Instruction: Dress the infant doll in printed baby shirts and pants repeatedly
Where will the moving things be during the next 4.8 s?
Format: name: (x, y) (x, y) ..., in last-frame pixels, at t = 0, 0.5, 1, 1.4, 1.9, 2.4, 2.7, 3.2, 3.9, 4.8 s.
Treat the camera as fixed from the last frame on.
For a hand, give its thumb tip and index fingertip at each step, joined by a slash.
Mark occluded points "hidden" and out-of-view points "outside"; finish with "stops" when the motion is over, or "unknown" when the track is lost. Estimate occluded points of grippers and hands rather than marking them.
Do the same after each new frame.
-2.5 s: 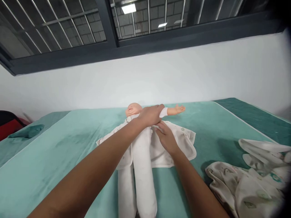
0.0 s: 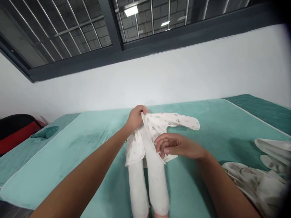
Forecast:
infant doll: (148, 149) (149, 151) (149, 151) (147, 151) (149, 130) (145, 130) (141, 150) stops
printed baby shirt: (154, 132) (152, 135) (149, 139) (148, 137) (150, 122) (150, 118) (150, 116) stops
printed baby pants: (259, 188) (259, 188) (259, 188) (259, 188) (259, 188) (259, 188) (259, 188) outside hidden hidden
right hand: (166, 151)/(157, 145) (155, 142)/(163, 142) (150, 130)/(156, 139) (161, 129)/(166, 138) (163, 121)/(160, 119) (166, 132)/(164, 127) outside/(203, 206) outside unknown

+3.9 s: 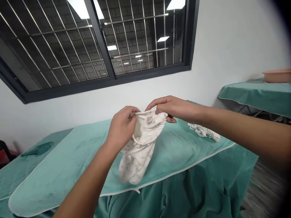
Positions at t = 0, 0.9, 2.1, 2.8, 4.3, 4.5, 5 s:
printed baby pants: (141, 144) (147, 149) (146, 143) (144, 157) (146, 138) (146, 138) (144, 135)
left hand: (134, 116)/(142, 113) (153, 131)/(151, 134) (146, 134)/(149, 131) (143, 136)/(144, 138) (143, 119)/(142, 118) (142, 120)/(140, 120) (137, 121)/(138, 122)
right hand: (157, 113)/(148, 114) (155, 119)/(156, 122) (146, 117)/(142, 120) (153, 137)/(152, 136) (152, 121)/(152, 120) (150, 121)/(149, 119) (138, 121)/(143, 120)

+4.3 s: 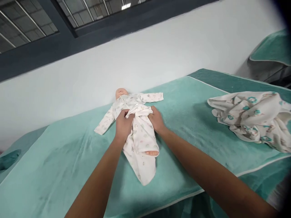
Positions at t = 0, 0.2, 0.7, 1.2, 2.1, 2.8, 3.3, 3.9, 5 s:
infant doll: (135, 113) (135, 113) (135, 113) (135, 113) (131, 117) stops
printed baby pants: (141, 144) (141, 145) (136, 143) (135, 141) (136, 141) (135, 144) (136, 141) (136, 140) (135, 137)
left hand: (132, 114)/(132, 112) (131, 116)/(129, 115) (123, 119)/(124, 119) (119, 119)/(121, 124) (135, 128)/(133, 125) (123, 122)/(125, 125) (126, 124)/(129, 123) (126, 124)/(130, 124) (125, 127)/(126, 120)
right hand: (149, 114)/(149, 113) (145, 116)/(143, 111) (124, 120)/(133, 118) (126, 123)/(132, 120) (131, 112)/(132, 111) (129, 129)/(128, 127) (128, 126)/(126, 123) (132, 126)/(129, 123) (130, 130)/(128, 126)

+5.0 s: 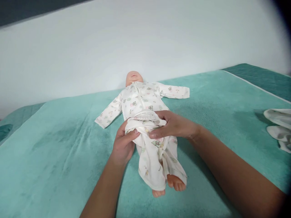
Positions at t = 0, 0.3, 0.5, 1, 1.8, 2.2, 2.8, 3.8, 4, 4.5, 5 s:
left hand: (140, 130)/(141, 118) (139, 131)/(142, 119) (139, 132)/(143, 120) (140, 131)/(143, 119) (140, 131)/(143, 121) (141, 132)/(143, 124) (141, 132)/(144, 120) (143, 132)/(146, 121) stops
right hand: (150, 139)/(145, 129) (150, 137)/(147, 130) (149, 136)/(146, 129) (148, 135)/(145, 129) stops

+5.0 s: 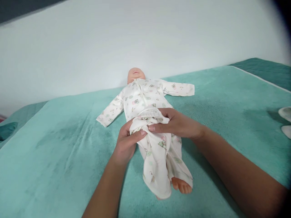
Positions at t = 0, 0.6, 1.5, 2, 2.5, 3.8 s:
left hand: (146, 130)/(149, 120) (146, 130)/(149, 120) (146, 130)/(148, 120) (139, 123)/(142, 114) (143, 124)/(148, 118) (141, 123)/(148, 119)
right hand: (151, 132)/(148, 127) (150, 132)/(147, 127) (150, 132)/(147, 126) (151, 136)/(146, 127) (154, 126)/(146, 116) (151, 141)/(143, 130)

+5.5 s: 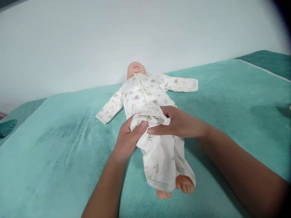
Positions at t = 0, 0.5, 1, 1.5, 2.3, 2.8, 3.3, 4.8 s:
printed baby pants: (161, 147) (161, 147) (161, 147) (161, 147) (161, 147) (162, 146) (162, 146) (162, 139)
left hand: (145, 122)/(148, 116) (146, 122)/(150, 115) (145, 122)/(149, 115) (145, 122)/(149, 115) (148, 121)/(151, 114) (148, 120)/(151, 114) (148, 120)/(151, 114) (157, 125)/(155, 117)
right hand: (150, 134)/(146, 126) (151, 134)/(146, 126) (151, 134)/(146, 126) (151, 134)/(148, 126) (151, 134)/(146, 125) (151, 133)/(145, 125) (151, 133)/(146, 126) (155, 116)/(149, 111)

